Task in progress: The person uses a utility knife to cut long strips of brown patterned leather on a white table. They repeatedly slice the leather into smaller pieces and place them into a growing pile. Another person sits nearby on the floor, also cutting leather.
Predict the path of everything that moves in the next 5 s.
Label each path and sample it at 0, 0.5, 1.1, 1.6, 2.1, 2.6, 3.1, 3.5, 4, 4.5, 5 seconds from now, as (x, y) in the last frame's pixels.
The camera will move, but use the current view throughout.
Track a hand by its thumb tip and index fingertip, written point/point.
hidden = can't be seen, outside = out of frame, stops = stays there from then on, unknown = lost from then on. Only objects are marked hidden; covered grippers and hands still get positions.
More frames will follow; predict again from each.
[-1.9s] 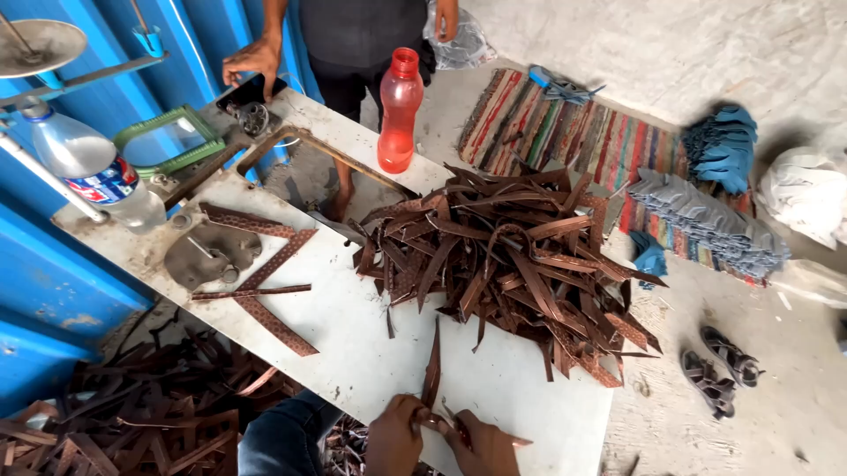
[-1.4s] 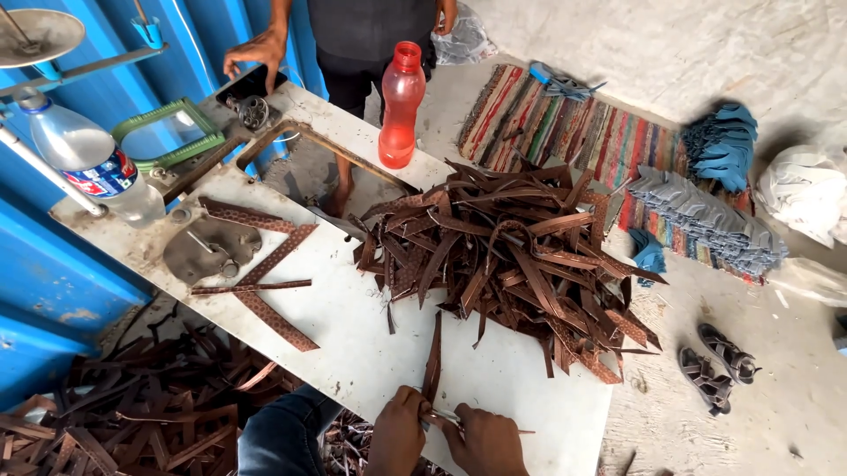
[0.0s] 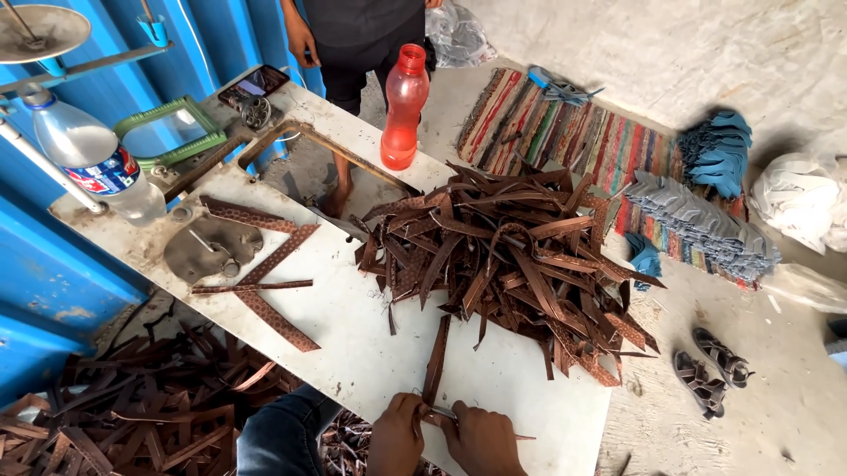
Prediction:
left hand: (418, 415)/(419, 405) (420, 422)/(422, 411) (417, 408)/(417, 404) (420, 414)/(419, 409) (410, 402)/(414, 402) (421, 421)/(422, 408) (414, 408)/(414, 405) (403, 403)/(412, 406) (403, 405)/(410, 408) (422, 416)/(420, 406) (405, 410)/(400, 410)

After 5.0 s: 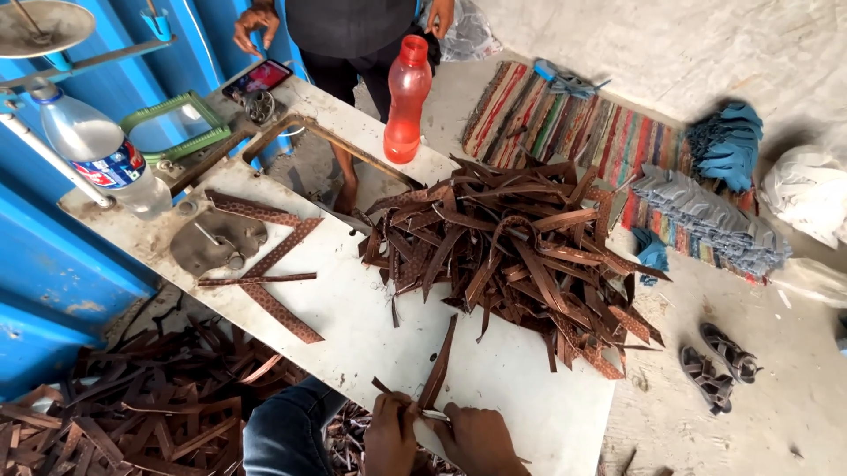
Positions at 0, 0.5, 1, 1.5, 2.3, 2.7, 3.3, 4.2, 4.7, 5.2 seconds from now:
small metal cutting knife: (434, 415) (431, 415) (435, 413) (433, 411) (431, 416) (434, 418) (430, 410) (527, 296) (575, 241) (528, 318)
right hand: (432, 421)/(452, 424) (428, 424)/(450, 428) (430, 418)/(449, 422) (428, 415)/(450, 424) (424, 421)/(451, 430) (426, 423)/(451, 434) (423, 417)/(450, 427) (444, 437)/(447, 423) (551, 253)/(569, 243) (481, 397)/(475, 384)

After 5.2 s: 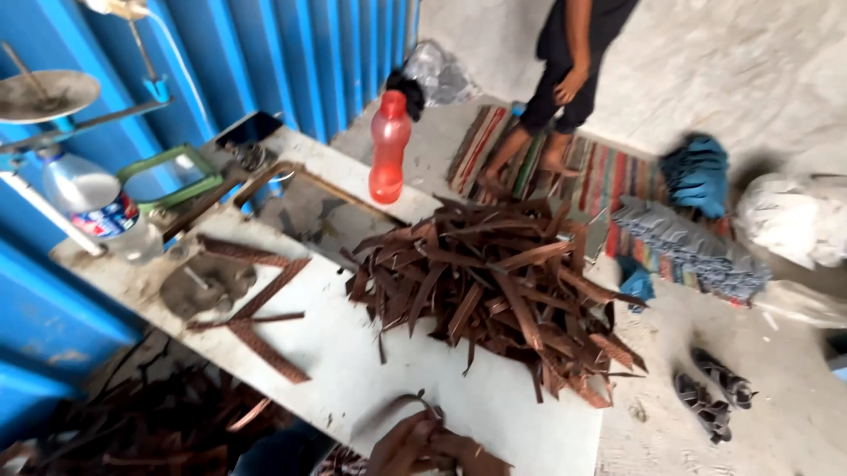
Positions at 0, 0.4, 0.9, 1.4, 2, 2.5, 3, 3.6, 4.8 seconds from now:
small metal cutting knife: (499, 353) (465, 420) outside (452, 473) (458, 466) (460, 447) (450, 466) (442, 457) (443, 459)
curled brown leather strap: (418, 407) (430, 434) (442, 437) (422, 426) (411, 421) (428, 430) (431, 425) stops
right hand: (455, 439)/(449, 426) (488, 439)/(484, 428) (445, 475)/(439, 463) outside/(441, 470) outside/(463, 458) (462, 455)/(452, 424) (435, 464)/(440, 467) (446, 465)/(461, 469) (441, 466)/(458, 468)

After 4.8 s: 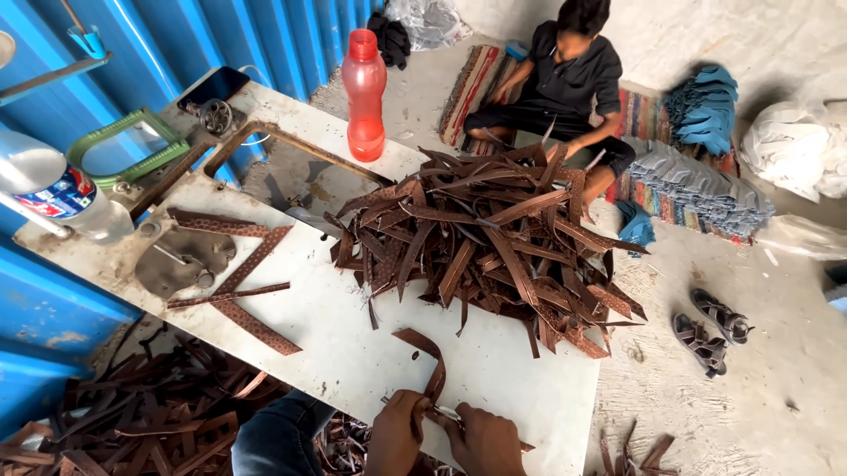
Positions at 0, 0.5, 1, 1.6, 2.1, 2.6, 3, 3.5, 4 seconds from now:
small metal cutting knife: (447, 414) (445, 411) (443, 416) (438, 409) (436, 405) (433, 402) (434, 404) (436, 403) (420, 403)
left hand: (421, 406)/(422, 403) (422, 405)/(422, 404) (421, 406)/(420, 404) (411, 400)/(411, 399) (409, 398)/(409, 399) (409, 400)/(410, 398) (406, 393)/(408, 398) (393, 393)/(398, 399) (395, 402)/(394, 400)
right hand: (446, 420)/(463, 421) (444, 414)/(461, 423) (444, 422)/(460, 421) (438, 414)/(453, 420) (438, 413)/(455, 416) (436, 410)/(450, 414) (433, 412)/(452, 417) (434, 412)/(453, 418) (417, 411)/(438, 413)

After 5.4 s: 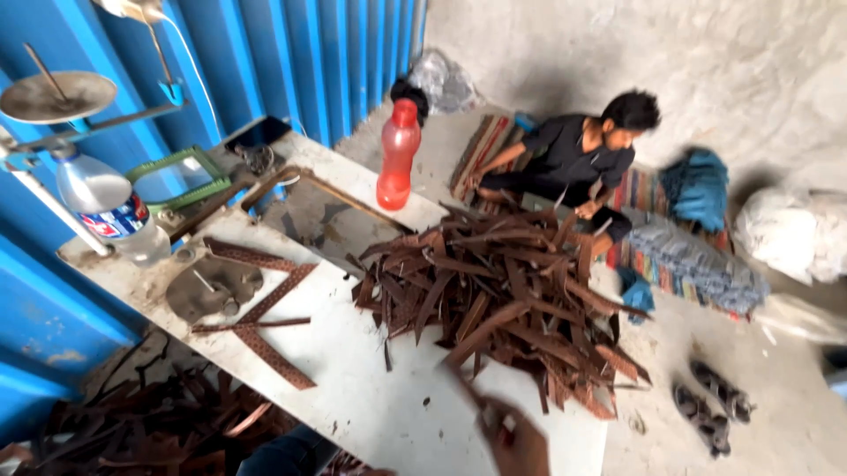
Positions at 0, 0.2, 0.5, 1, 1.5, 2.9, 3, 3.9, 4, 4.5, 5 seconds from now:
small metal cutting knife: (507, 426) (491, 456) outside (453, 453) (437, 463) (441, 464) stops
brown leather strap: (463, 360) (426, 412) (419, 428) (423, 422) (434, 422) (437, 417) stops
right hand: (486, 417)/(489, 400) (467, 475)/(461, 469) outside (463, 465)/(448, 434) (420, 471)/outside (443, 472)/(460, 475) (443, 473)/outside (441, 469)/outside (444, 472)/outside (441, 465)/(459, 475) (443, 464)/(462, 473)

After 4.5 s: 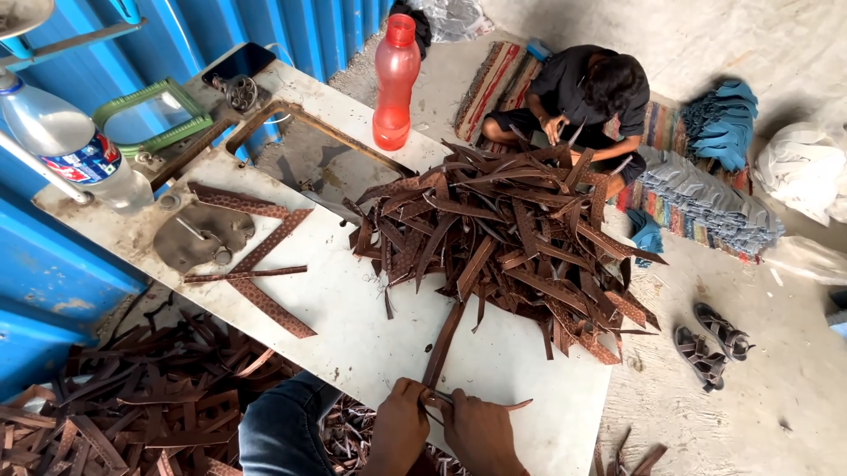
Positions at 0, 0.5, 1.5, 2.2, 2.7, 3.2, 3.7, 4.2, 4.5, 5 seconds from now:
left hand: (422, 400)/(422, 397) (422, 399)/(424, 392) (423, 396)/(424, 392) (419, 397)/(420, 394) (414, 405)/(420, 395) (414, 405)/(420, 398) (410, 404)/(418, 397) (406, 415)/(410, 394) (407, 417)/(410, 393) (398, 394)/(403, 390)

